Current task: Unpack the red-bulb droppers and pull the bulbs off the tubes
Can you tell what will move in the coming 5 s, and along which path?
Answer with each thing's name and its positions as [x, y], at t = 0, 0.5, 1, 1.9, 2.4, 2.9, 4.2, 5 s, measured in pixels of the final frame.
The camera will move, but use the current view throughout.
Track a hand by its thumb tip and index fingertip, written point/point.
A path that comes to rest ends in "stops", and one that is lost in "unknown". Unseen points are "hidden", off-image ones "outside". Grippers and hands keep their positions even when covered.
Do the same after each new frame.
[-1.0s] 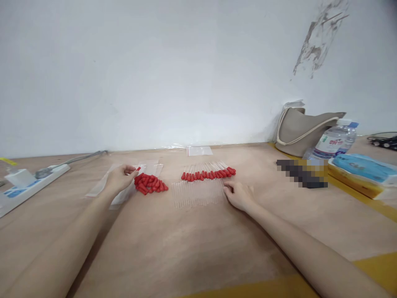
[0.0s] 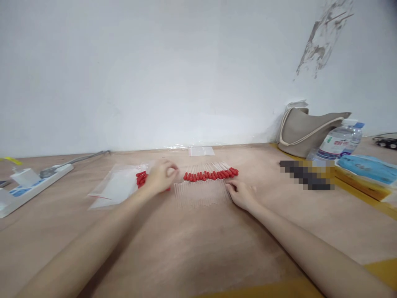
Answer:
red rubber bulb: hidden [225, 172] [203, 168] [194, 202] [194, 208] [192, 218] [138, 164] [136, 164]
clear dropper tube: hidden [222, 164] [212, 162] [202, 201] [201, 209] [200, 217] [226, 187] [226, 187]
left hand: [177, 170]/[175, 170] [231, 177]/[228, 172] [202, 172]/[204, 170] [195, 208]/[199, 199] [193, 206]/[193, 212] [193, 213]/[188, 226] [141, 168]/[140, 164] [137, 161]/[136, 162]
right hand: [228, 185]/[226, 185] [229, 185]/[226, 185] [230, 181]/[228, 180] [204, 203]/[200, 202] [203, 208]/[204, 207] [210, 215]/[202, 217] [227, 186]/[227, 186] [228, 184]/[226, 184]

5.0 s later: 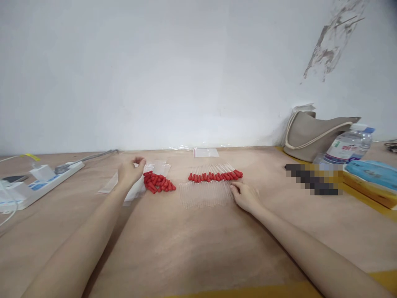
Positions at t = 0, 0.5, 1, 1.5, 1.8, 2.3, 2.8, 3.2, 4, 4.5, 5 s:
red rubber bulb: [238, 173] [239, 173] [234, 165] [209, 198] [207, 201] [205, 204] [205, 205] [229, 180] [238, 185] stops
clear dropper tube: hidden [230, 166] [223, 161] [198, 197] [199, 200] [199, 203] [199, 206] [183, 183] [181, 194] [180, 196] hidden
left hand: [145, 160]/[145, 161] [188, 205]/[188, 206] [189, 201]/[191, 200] [193, 198]/[197, 194] [195, 201]/[198, 199] [195, 203]/[193, 205] [195, 205]/[192, 211] [178, 193]/[185, 185] [180, 194]/[182, 195] [188, 203]/[185, 191] [184, 206]/[185, 196]
right hand: [233, 186]/[231, 185] [238, 176]/[236, 173] [236, 168]/[231, 166] [214, 199]/[208, 194] [206, 204]/[204, 200] [204, 204]/[209, 205] [212, 204]/[203, 207] [233, 184]/[229, 182] [239, 188]/[242, 189] [240, 180]/[243, 181] [240, 176]/[236, 172]

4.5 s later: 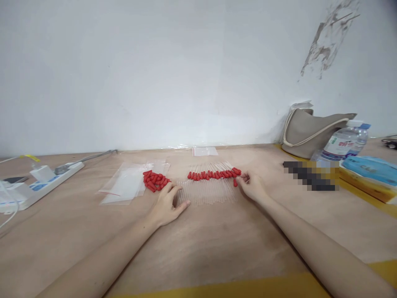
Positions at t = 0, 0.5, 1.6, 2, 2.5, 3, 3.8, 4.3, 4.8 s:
red rubber bulb: [237, 171] [236, 171] [206, 194] [206, 198] [205, 202] [207, 204] [242, 176] [242, 180] [243, 181]
clear dropper tube: hidden [227, 166] [195, 194] [199, 197] [199, 202] [199, 205] [181, 180] [180, 192] hidden
left hand: [187, 201]/[184, 189] [183, 204]/[184, 194] [193, 195]/[197, 190] [198, 199]/[202, 195] [199, 203]/[197, 206] [191, 200]/[188, 210] [179, 187]/[183, 184] [187, 196]/[185, 189] [185, 196]/[183, 186]
right hand: [239, 178]/[241, 178] [238, 174]/[234, 170] [214, 195]/[207, 193] [205, 199]/[203, 199] [206, 203]/[205, 202] [216, 200]/[209, 203] [240, 180]/[244, 180] [240, 176]/[240, 180] [237, 170]/[240, 170]

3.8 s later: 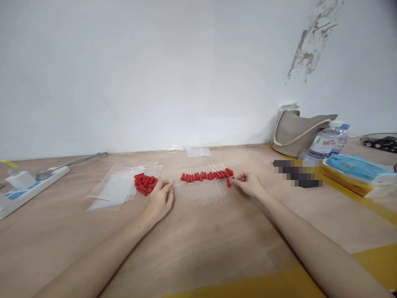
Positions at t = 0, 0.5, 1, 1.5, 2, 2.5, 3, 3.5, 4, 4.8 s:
clear dropper tube: [174, 183] [173, 195] hidden hidden hidden hidden hidden hidden hidden hidden
red rubber bulb: [230, 171] [230, 171] [229, 172] [230, 167] [233, 165] [198, 197] [196, 203] [197, 209] [226, 171] [233, 179]
clear dropper tube: hidden hidden hidden [221, 162] [222, 158] [188, 198] [191, 202] [190, 209] [169, 184] [172, 197]
left hand: [172, 190]/[176, 186] [181, 199]/[178, 192] [178, 199]/[176, 189] [175, 202]/[173, 193] [174, 203]/[174, 187] [186, 198]/[189, 197] [190, 202]/[191, 203] [188, 208]/[188, 216] [163, 189]/[169, 189] [175, 201]/[175, 197]
right hand: [233, 181]/[236, 181] [233, 176]/[233, 181] [230, 171]/[233, 170] [232, 168]/[230, 167] [236, 168]/[233, 167] [203, 201]/[198, 193] [198, 203]/[196, 203] [202, 208]/[193, 210] [227, 178]/[222, 174] [232, 181]/[234, 184]

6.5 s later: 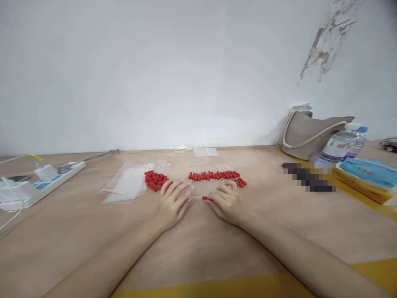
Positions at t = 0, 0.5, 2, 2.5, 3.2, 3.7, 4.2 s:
red rubber bulb: [206, 198] [204, 201] [246, 171] [246, 179] stops
clear dropper tube: [195, 197] [198, 200] [179, 186] [181, 197] hidden hidden hidden
red rubber bulb: hidden hidden hidden hidden hidden [237, 162] [207, 193]
clear dropper tube: hidden hidden hidden hidden hidden [229, 155] [196, 193]
left hand: [188, 199]/[195, 190] [198, 200]/[200, 200] [176, 186]/[182, 183] [188, 200]/[188, 193] [184, 206]/[188, 193] [181, 199]/[186, 187] [193, 196]/[199, 190]
right hand: [210, 199]/[211, 200] [205, 202]/[203, 199] [246, 175]/[248, 172] [243, 177]/[245, 179] unknown

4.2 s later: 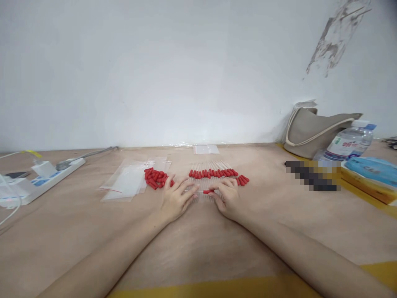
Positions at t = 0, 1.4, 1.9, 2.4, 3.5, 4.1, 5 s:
red rubber bulb: [208, 191] [206, 202] [249, 164] [244, 175] hidden [246, 178] [246, 178]
clear dropper tube: [197, 191] [198, 203] [186, 178] [184, 193] hidden hidden hidden
red rubber bulb: hidden hidden [234, 172] [234, 172] [232, 167] [204, 195] [201, 200]
clear dropper tube: hidden hidden hidden hidden [224, 160] [194, 195] [196, 200]
left hand: [194, 193]/[200, 187] [189, 199]/[188, 207] [181, 184]/[187, 180] [191, 196]/[191, 191] [186, 196]/[188, 177] [193, 194]/[197, 194] [192, 199]/[192, 202]
right hand: [211, 192]/[210, 192] [215, 198]/[206, 202] [249, 167]/[250, 163] [243, 172]/[243, 174] [231, 164]/[235, 170] [203, 197]/[204, 192] [203, 200]/[202, 199]

